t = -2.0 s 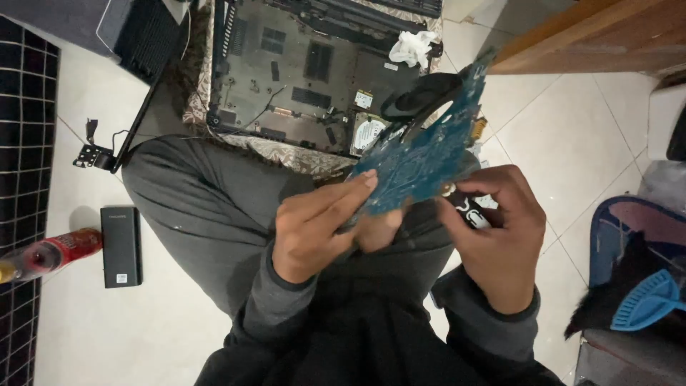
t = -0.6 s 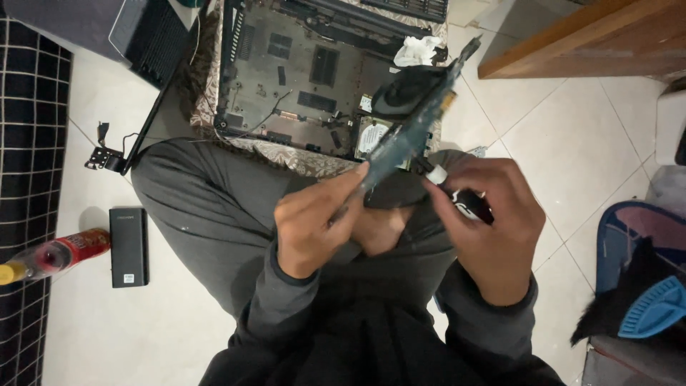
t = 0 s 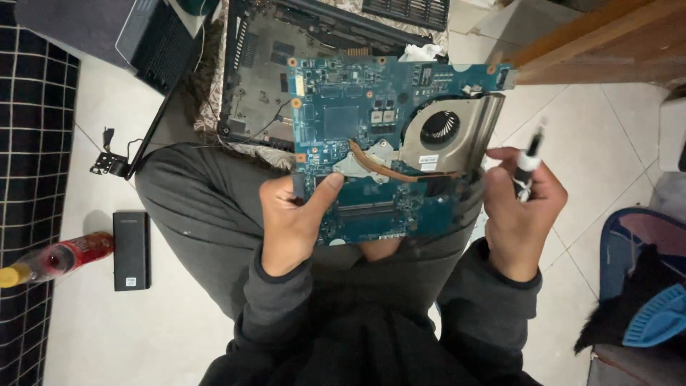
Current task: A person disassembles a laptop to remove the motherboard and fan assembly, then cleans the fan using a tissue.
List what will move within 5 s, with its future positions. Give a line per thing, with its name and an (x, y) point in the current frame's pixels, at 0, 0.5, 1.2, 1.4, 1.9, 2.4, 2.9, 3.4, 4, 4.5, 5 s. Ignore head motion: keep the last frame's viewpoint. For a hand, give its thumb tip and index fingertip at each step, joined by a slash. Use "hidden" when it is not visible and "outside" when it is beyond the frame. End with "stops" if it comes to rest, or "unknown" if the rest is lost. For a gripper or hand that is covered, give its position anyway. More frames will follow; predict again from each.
blue laptop motherboard: (381, 145) (389, 149) (327, 126) (297, 116) (275, 119) (273, 129) (282, 125) stops
cooling fan and heatsink assembly: (445, 136) (458, 146) (479, 148) (488, 149) (519, 162) (521, 181) (485, 177) (387, 173) (409, 159) (421, 179) (417, 201)
black and white screwdriver: (525, 172) (515, 159) (529, 162) (520, 159) (491, 169) (470, 176) hidden hidden hidden hidden (498, 234)
left hand: (334, 180)/(333, 199) (347, 181)/(342, 211) (298, 166)/(304, 175) (276, 137)/(277, 162) (241, 132)/(249, 148) (246, 132)/(249, 175) (287, 176)/(259, 136) (394, 202)/(381, 142) (394, 198)/(373, 138) (382, 205)/(373, 165) (381, 209)/(373, 176)
right hand: (495, 175)/(491, 152) (495, 157)/(493, 166) (513, 168)/(502, 158) (517, 157)/(499, 170) (502, 182)/(489, 177) (493, 198)/(474, 179) (470, 189)/(445, 153) (412, 178)/(399, 171) (396, 190)/(402, 196) (447, 211)/(446, 217) (443, 223)/(456, 206)

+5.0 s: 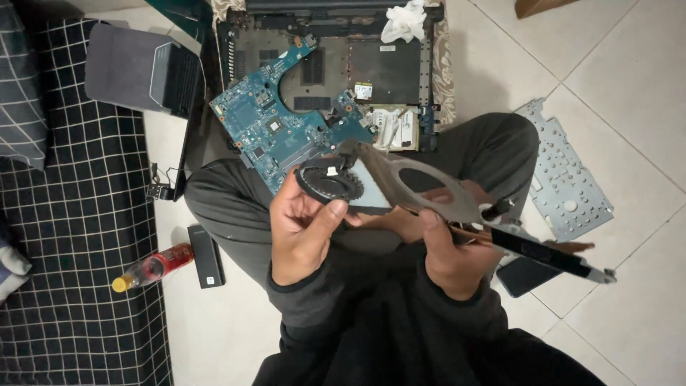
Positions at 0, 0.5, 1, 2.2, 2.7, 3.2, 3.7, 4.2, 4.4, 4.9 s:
cooling fan and heatsink assembly: (388, 186) (376, 197) (381, 207) (445, 174) (442, 177) (441, 190) (412, 187) stops
black and white screwdriver: (496, 209) (488, 233) (495, 258) (442, 222) (439, 225) (504, 217) (522, 226) hidden hidden hidden
left hand: (342, 202)/(333, 169) (341, 197)/(322, 141) (342, 205)/(334, 170) (423, 217)/(390, 194) (416, 217)/(398, 187) (426, 223)/(396, 188) (380, 232)/(381, 203) (369, 223)/(374, 206) (371, 223)/(374, 201) (347, 213)/(373, 208)
right hand: (424, 205)/(446, 182) (427, 225)/(482, 232) (426, 230)/(447, 233) (446, 196)/(443, 187) (446, 198)/(442, 191) (451, 209)/(475, 197) (461, 216)/(494, 202) (458, 204)/(500, 177) (459, 198)/(491, 175) (459, 200)/(487, 183)

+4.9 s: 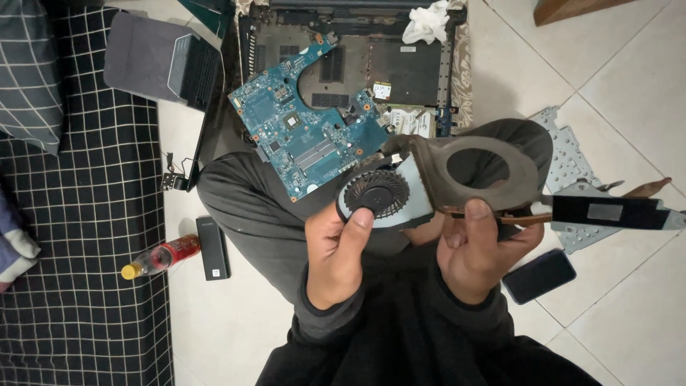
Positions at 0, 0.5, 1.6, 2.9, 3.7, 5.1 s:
cooling fan and heatsink assembly: (429, 182) (402, 195) (412, 180) (407, 183) (406, 182) (281, 164)
black and white screwdriver: hidden (508, 196) hidden hidden hidden (465, 150)
left hand: (364, 210)/(389, 206) (367, 223)/(381, 202) (367, 217)/(389, 202) (339, 209)/(375, 192) (348, 249)/(375, 201) (222, 203)/(247, 145)
right hand: (479, 202)/(509, 186) (466, 191)/(472, 192) (462, 185)/(472, 188) (458, 193)/(467, 190) (458, 191)/(469, 177) (483, 133)/(455, 143)

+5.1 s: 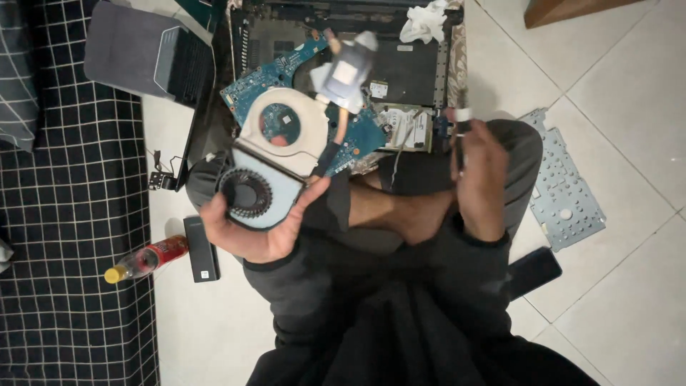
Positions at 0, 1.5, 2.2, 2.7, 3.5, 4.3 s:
cooling fan and heatsink assembly: (273, 158) (289, 190) (279, 218) (293, 203) (287, 214) (297, 200)
black and white screwdriver: (462, 134) (302, 113) stops
crumpled white tissue: (424, 23) (424, 23) (430, 28) (350, 194) (388, 182) (373, 195)
left hand: (213, 195)/(239, 138) (226, 222)/(282, 147) (210, 247)/(284, 174) (260, 265)/(294, 162) (242, 272)/(278, 179) (259, 258)/(283, 160)
right hand: (472, 131)/(445, 141) (356, 126)/(340, 91) (443, 36)/(437, 23) (366, 199)/(354, 183) (399, 196)/(392, 183) (393, 211)/(386, 195)

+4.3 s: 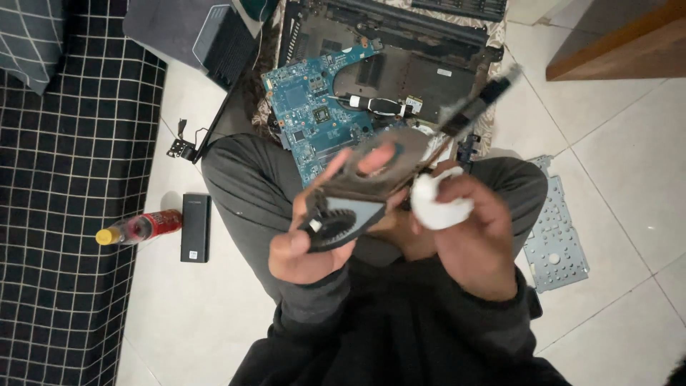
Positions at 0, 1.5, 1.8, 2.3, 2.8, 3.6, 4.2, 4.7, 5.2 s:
cooling fan and heatsink assembly: (357, 193) (378, 199) (373, 191) (367, 203) (367, 196) (367, 197) (340, 173) (337, 171) (344, 170)
crumpled white tissue: (437, 200) (436, 146) (501, 153) (410, 168) (404, 173) (393, 183) (398, 171) (387, 172) (405, 151)
left hand: (309, 245)/(349, 152) (346, 229)/(396, 157) (315, 203)/(379, 135) (328, 209)/(380, 156) (326, 203)/(382, 141) (337, 215)/(382, 143) (293, 195)/(335, 128) (289, 196)/(328, 119) (299, 192)/(343, 123)
right hand: (450, 220)/(441, 203) (431, 162)/(431, 139) (507, 161)/(501, 147) (378, 186)/(401, 146) (405, 190)/(396, 165) (387, 203)/(380, 174) (390, 203)/(378, 175) (380, 195)/(369, 167) (405, 170)/(387, 155)

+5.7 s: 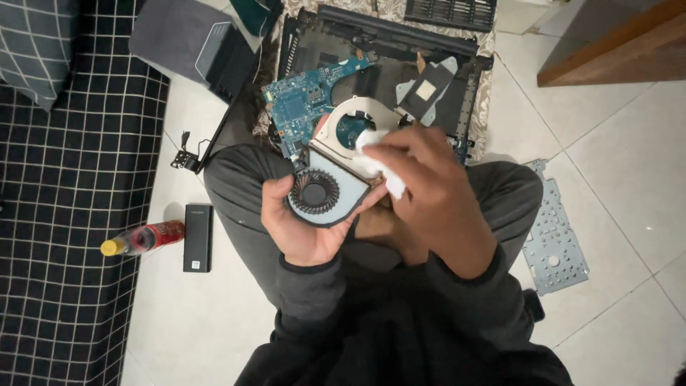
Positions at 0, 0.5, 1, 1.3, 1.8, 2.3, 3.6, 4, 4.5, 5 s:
cooling fan and heatsink assembly: (339, 166) (342, 163) (353, 177) (357, 177) (353, 159) (352, 164) (362, 180) (346, 180) (337, 172) (343, 187)
crumpled white tissue: (377, 158) (392, 139) (390, 117) (399, 123) (372, 189) (374, 203) (430, 200) (427, 199) (363, 197) (369, 197)
left hand: (290, 185)/(336, 135) (296, 182)/(344, 133) (314, 191)/(350, 135) (318, 188)/(358, 128) (312, 184)/(339, 151) (308, 182)/(341, 140) (304, 212)/(358, 139) (291, 202)/(358, 129) (291, 188)/(344, 120) (312, 189)/(372, 127)
right hand: (385, 175)/(366, 150) (402, 154)/(386, 124) (388, 149)/(374, 108) (395, 144)/(388, 115) (370, 209)/(355, 179) (374, 230)/(357, 194) (421, 220)/(413, 193) (429, 216)/(416, 198) (352, 222)/(355, 174) (362, 224)/(354, 177)

